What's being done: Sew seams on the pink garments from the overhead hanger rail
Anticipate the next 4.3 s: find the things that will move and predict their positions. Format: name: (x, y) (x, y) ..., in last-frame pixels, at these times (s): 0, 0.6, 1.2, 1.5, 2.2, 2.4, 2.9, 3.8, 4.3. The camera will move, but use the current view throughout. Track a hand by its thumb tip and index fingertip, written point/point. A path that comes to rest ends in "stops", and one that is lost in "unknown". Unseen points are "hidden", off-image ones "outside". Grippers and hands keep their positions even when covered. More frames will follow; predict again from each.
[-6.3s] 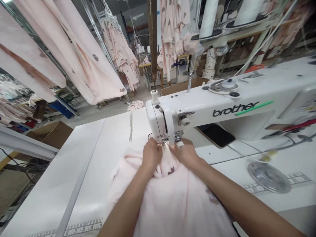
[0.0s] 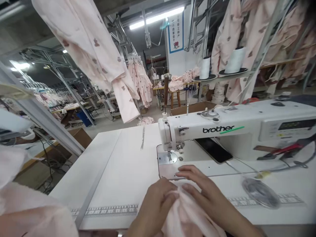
pink patterned fleece garment: (183, 217) (186, 225) (175, 218) (179, 215) (173, 195) (172, 195) (175, 195) (176, 205) (176, 197)
left hand: (174, 187)/(178, 191) (169, 202)/(174, 196) (166, 187)/(165, 178) (173, 180)/(177, 175) (167, 157)/(168, 158) (166, 157)/(168, 157) (166, 155)/(168, 153) stops
right hand: (184, 180)/(177, 176) (176, 195)/(178, 197) (177, 191)/(177, 198) (181, 180)/(178, 186) (176, 156)/(178, 158) (177, 156)/(177, 158) (178, 156)/(177, 157) (177, 154)/(176, 156) (178, 151)/(178, 157)

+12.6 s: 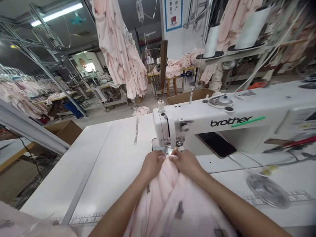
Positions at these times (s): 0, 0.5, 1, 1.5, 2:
pink patterned fleece garment: (173, 201) (173, 202) (173, 198) (174, 211) (176, 209)
left hand: (163, 157)/(166, 157) (163, 152)/(165, 152) (161, 152)/(163, 153) (161, 150)/(162, 149) (161, 148)/(162, 146)
right hand: (174, 156)/(174, 160) (174, 152)/(174, 155) (174, 151)/(174, 154) (175, 150)/(173, 152) (173, 149)/(173, 151)

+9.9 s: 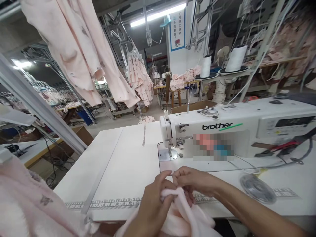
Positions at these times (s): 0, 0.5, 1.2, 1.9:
pink patterned fleece garment: (180, 217) (169, 211) (174, 198) (177, 194)
left hand: (169, 196)/(171, 174) (163, 178)/(163, 165) (172, 163)/(169, 164) (168, 154)/(170, 156)
right hand: (176, 187)/(179, 194) (171, 189)/(173, 186) (175, 162)/(176, 167) (179, 155)/(179, 158)

